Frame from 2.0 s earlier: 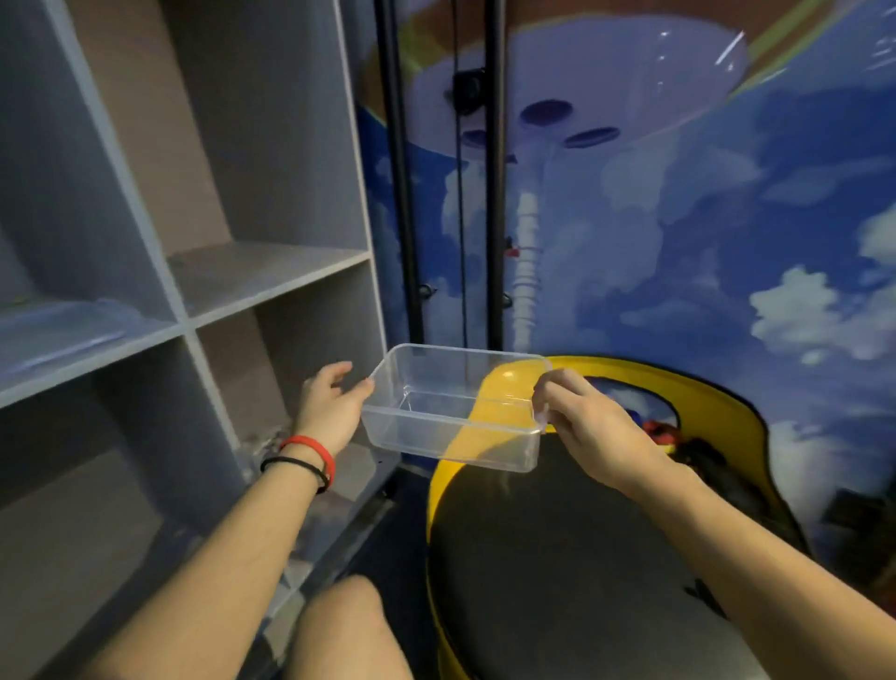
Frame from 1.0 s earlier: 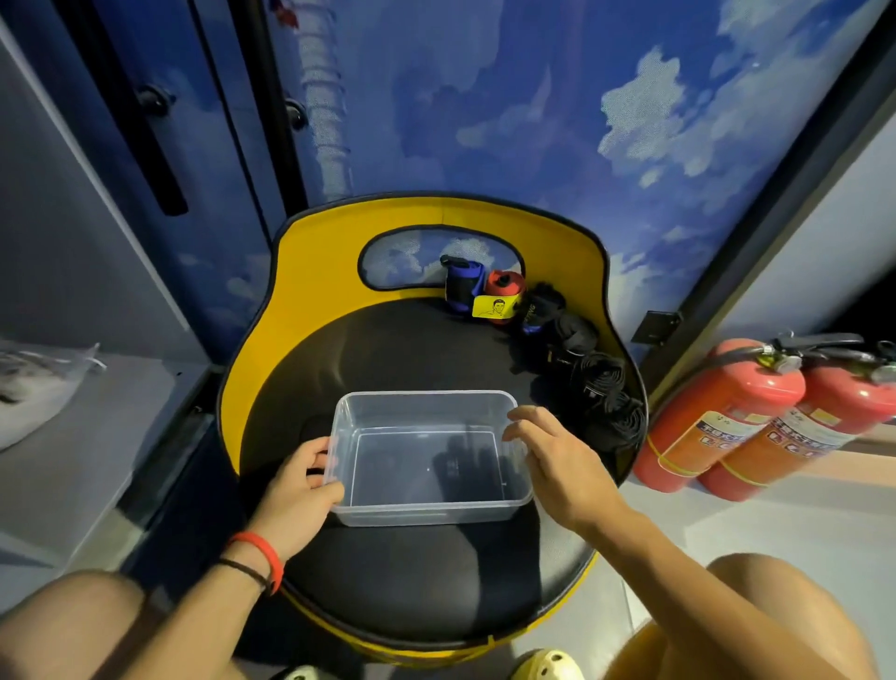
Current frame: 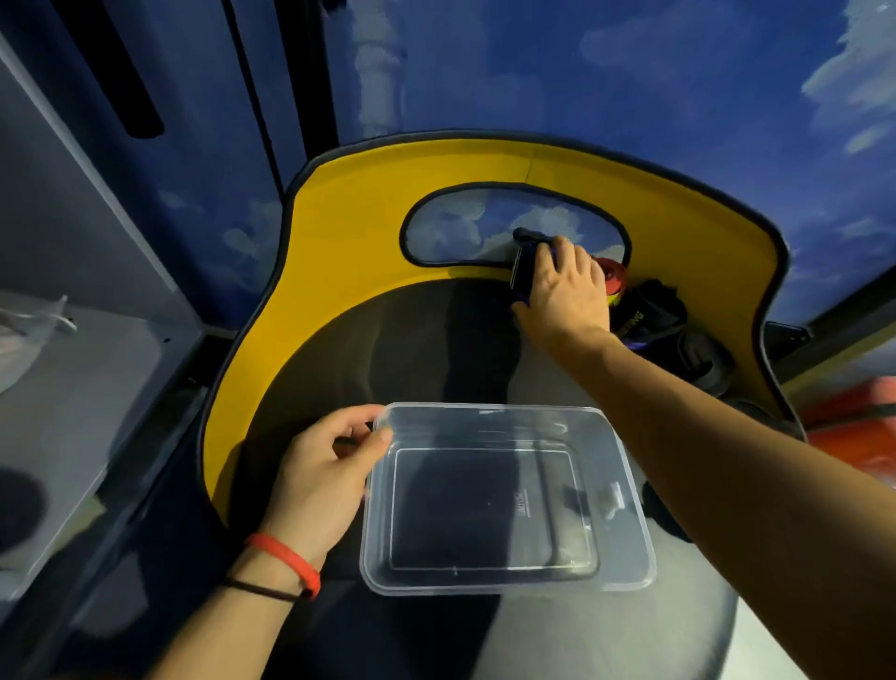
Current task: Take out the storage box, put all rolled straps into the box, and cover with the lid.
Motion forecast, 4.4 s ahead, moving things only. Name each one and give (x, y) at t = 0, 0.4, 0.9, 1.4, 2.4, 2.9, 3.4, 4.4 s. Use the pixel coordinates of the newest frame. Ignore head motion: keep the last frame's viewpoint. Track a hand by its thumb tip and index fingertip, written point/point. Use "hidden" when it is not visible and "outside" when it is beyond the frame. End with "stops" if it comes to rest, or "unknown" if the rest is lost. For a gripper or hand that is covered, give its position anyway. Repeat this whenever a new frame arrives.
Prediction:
clear plastic storage box: (501, 498) (511, 503) (535, 552) (539, 573) (557, 588) stops
blue rolled strap: (529, 264) (507, 274) (511, 439) (460, 592) (447, 603) (448, 590) (448, 590) (446, 581)
black rolled strap with white label: (741, 438) (741, 438) (741, 438) (741, 438) (741, 438) (724, 431) (715, 441) (548, 409)
left hand: (387, 426)/(392, 409) (398, 429)/(404, 410) (405, 455)/(409, 428) (400, 512)/(404, 472) (447, 605)/(446, 542) (446, 586)/(457, 539) (448, 579)/(454, 535) (446, 568)/(443, 479)
right hand: (514, 301)/(545, 242) (506, 308)/(514, 273) (535, 456)/(522, 374) (472, 630)/(437, 533) (537, 503)/(541, 451) (713, 451)/(754, 411) (695, 469)/(740, 420) (565, 439)/(583, 377)

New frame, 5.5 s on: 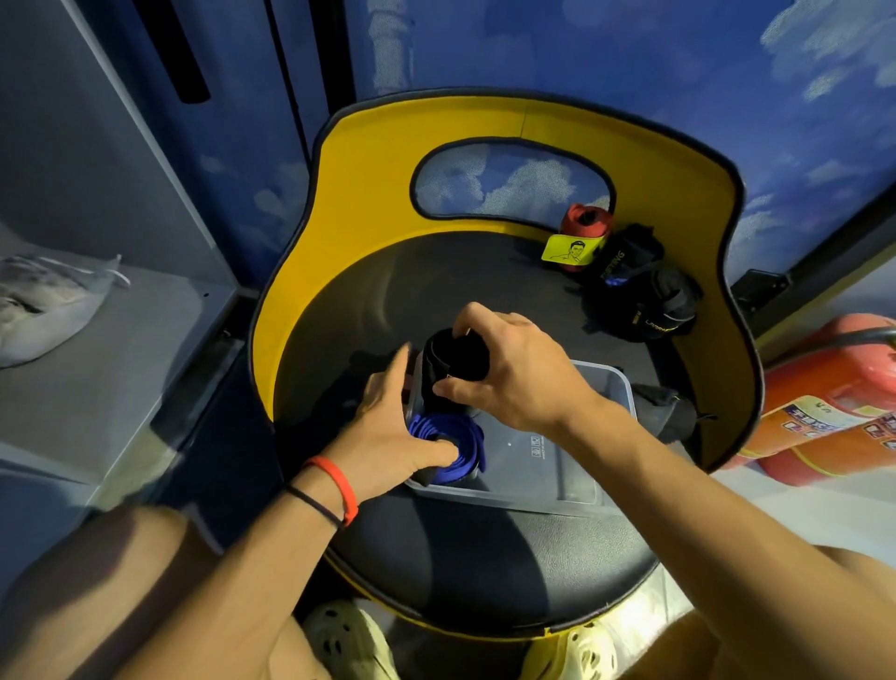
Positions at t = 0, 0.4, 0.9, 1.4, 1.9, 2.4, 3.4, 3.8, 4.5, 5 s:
black rolled strap with white label: (455, 367) (478, 373) (448, 381) (443, 383) (451, 386) (455, 383) (450, 385) (448, 368) stops
plain black rolled strap: (661, 415) (661, 415) (661, 415) (661, 415) (661, 415) (653, 403) (525, 442) (519, 449) (514, 461) (514, 461)
red rolled strap with yellow tag: (582, 233) (582, 233) (582, 233) (582, 233) (582, 233) (582, 233) (582, 233) (582, 233) (576, 229) (566, 241)
left hand: (453, 448)/(415, 339) (453, 452)/(421, 340) (456, 461)/(420, 336) (473, 451)/(429, 335) (464, 442)/(455, 351) (461, 441)/(462, 355) (458, 438)/(465, 354) (464, 448)/(515, 400) (464, 435)/(507, 428) (463, 437)/(507, 429)
right hand: (435, 387)/(462, 341) (450, 373)/(506, 362) (423, 393)/(471, 357) (487, 397)/(483, 375) (584, 388)/(559, 367) (630, 433)/(636, 368) (523, 462)/(507, 441) (503, 451)/(508, 439) (556, 275)/(586, 210) (552, 267)/(581, 222)

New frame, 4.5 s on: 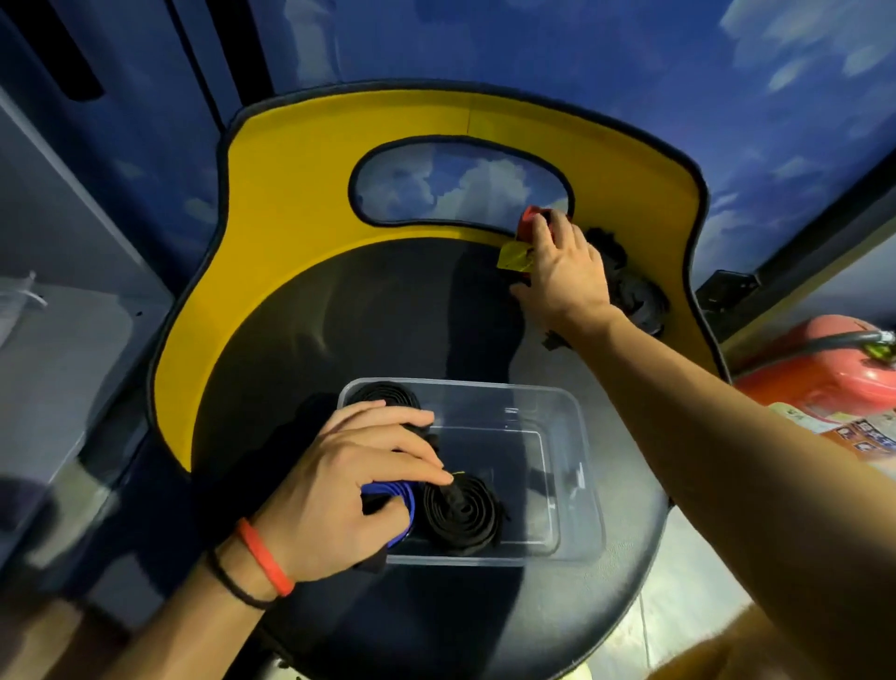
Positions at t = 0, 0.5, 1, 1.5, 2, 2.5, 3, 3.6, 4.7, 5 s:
red rolled strap with yellow tag: (532, 236) (522, 249) (507, 293) (517, 419) (477, 425) (470, 434) (470, 434) (483, 437) (475, 439) (474, 437)
large black rolled strap with yellow lettering: (641, 304) (641, 304) (641, 304) (641, 304) (641, 304) (641, 304) (641, 304) (636, 315) (571, 466) (549, 505)
left hand: (399, 490)/(449, 478) (397, 493)/(449, 479) (399, 489)/(445, 479) (403, 491)/(446, 485) (400, 492)/(443, 491) (403, 498)/(447, 489) (443, 475)/(464, 464) (464, 485)/(492, 447) (465, 487)/(481, 446) (465, 485)/(483, 442)
right hand: (513, 286)/(541, 214) (508, 277)/(537, 228) (495, 311)/(519, 257) (536, 422)/(538, 371) (449, 442)/(446, 413) (507, 463)/(475, 392) (467, 472)/(459, 396) (616, 365)/(643, 306) (562, 512)/(573, 397) (540, 547)/(527, 439)

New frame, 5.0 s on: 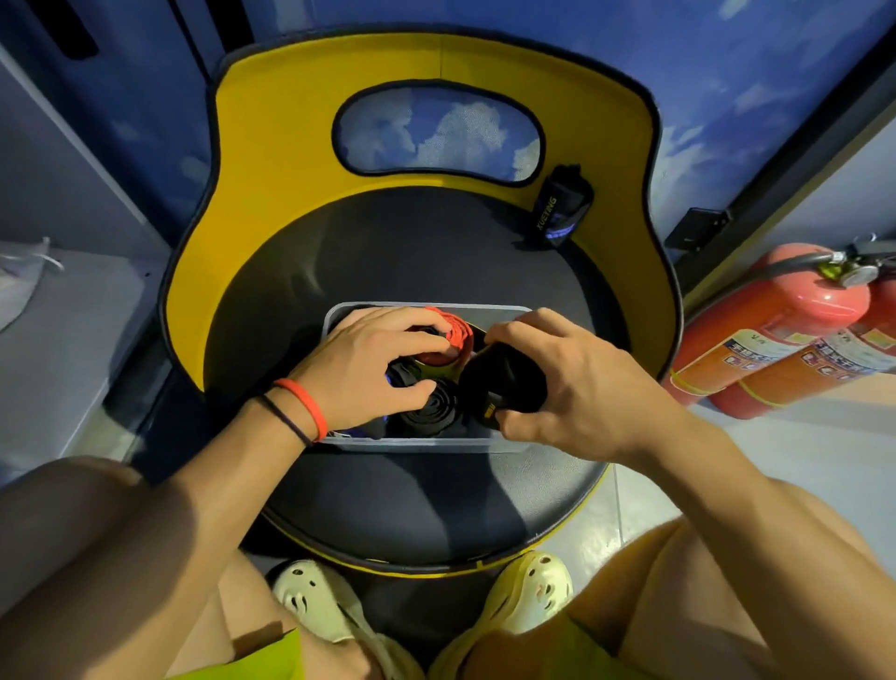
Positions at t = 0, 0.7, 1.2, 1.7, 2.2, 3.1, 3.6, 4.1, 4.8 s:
red rolled strap with yellow tag: (442, 339) (442, 338) (445, 339) (456, 356) (463, 359) (453, 330) (436, 323) (437, 322) (448, 332)
large black rolled strap with yellow lettering: (501, 384) (487, 385) (483, 399) (495, 399) (507, 400) (501, 406) stops
black rolled strap with blue stripes: (561, 206) (561, 206) (561, 206) (561, 206) (561, 206) (551, 208) (502, 262) (514, 319) (506, 334)
left hand: (435, 379)/(453, 348) (453, 405)/(444, 384) (460, 418)/(455, 383) (478, 435)/(496, 332) (517, 389)/(512, 337) (508, 387)/(497, 364) (509, 385)/(482, 363) (513, 385)/(487, 365) (510, 379)/(469, 378)
right hand: (495, 419)/(485, 334) (474, 414)/(468, 339) (457, 401)/(478, 379) (458, 433)/(485, 366) (506, 385)/(491, 367) (525, 228)/(557, 196) (505, 234)/(513, 213) (511, 360)/(510, 281) (522, 375)/(487, 299)

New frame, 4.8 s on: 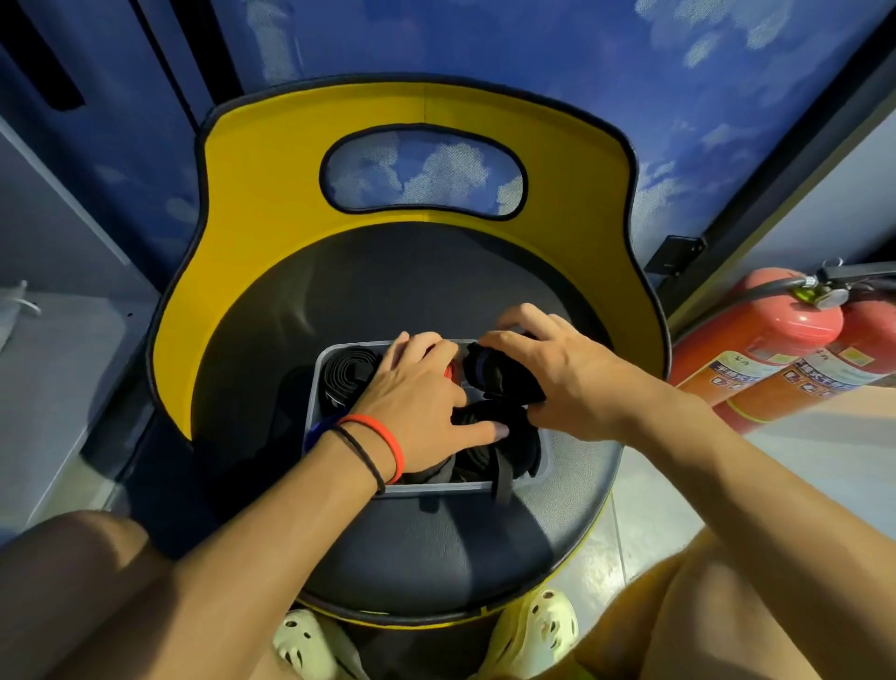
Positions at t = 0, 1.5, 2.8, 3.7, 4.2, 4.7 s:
left hand: (508, 418)/(466, 416) (505, 417)/(460, 420) (467, 452)/(443, 354) (279, 352)/(265, 272) unknown
right hand: (519, 411)/(481, 337) (468, 340)/(504, 346) (471, 360)/(466, 350) (344, 302)/(333, 259) unknown

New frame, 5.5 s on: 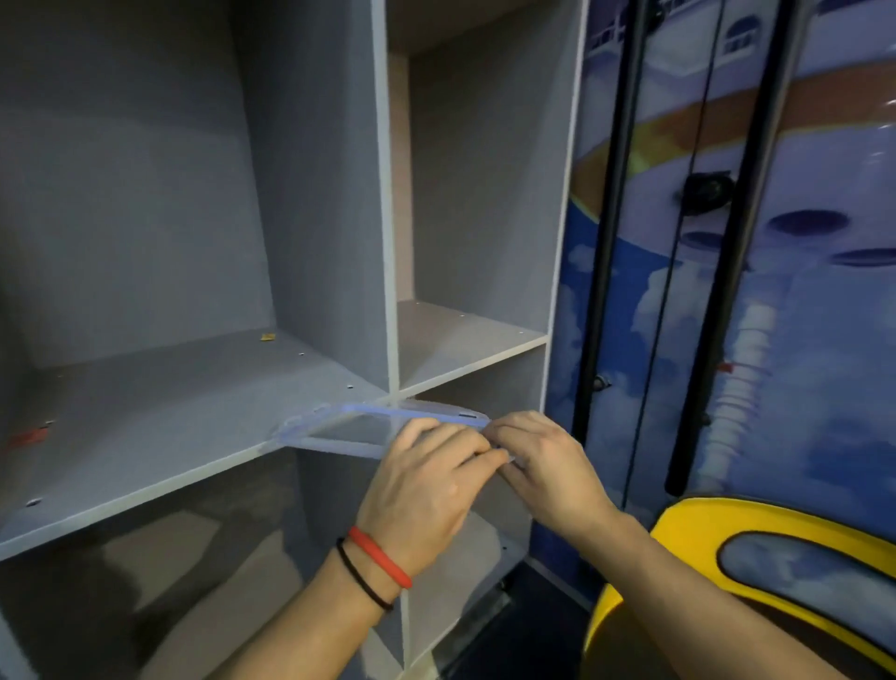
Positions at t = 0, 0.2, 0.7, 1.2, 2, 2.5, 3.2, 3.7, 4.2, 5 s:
clear lid with blue rim: (381, 429) (509, 461) (823, 612) outside outside outside outside outside outside outside
left hand: (479, 470)/(503, 454) (614, 471)/(629, 453) (752, 549)/(711, 483) outside/(700, 658) outside outside outside outside outside outside
right hand: (487, 456)/(480, 446) (615, 476)/(627, 485) outside outside outside outside outside outside outside outside

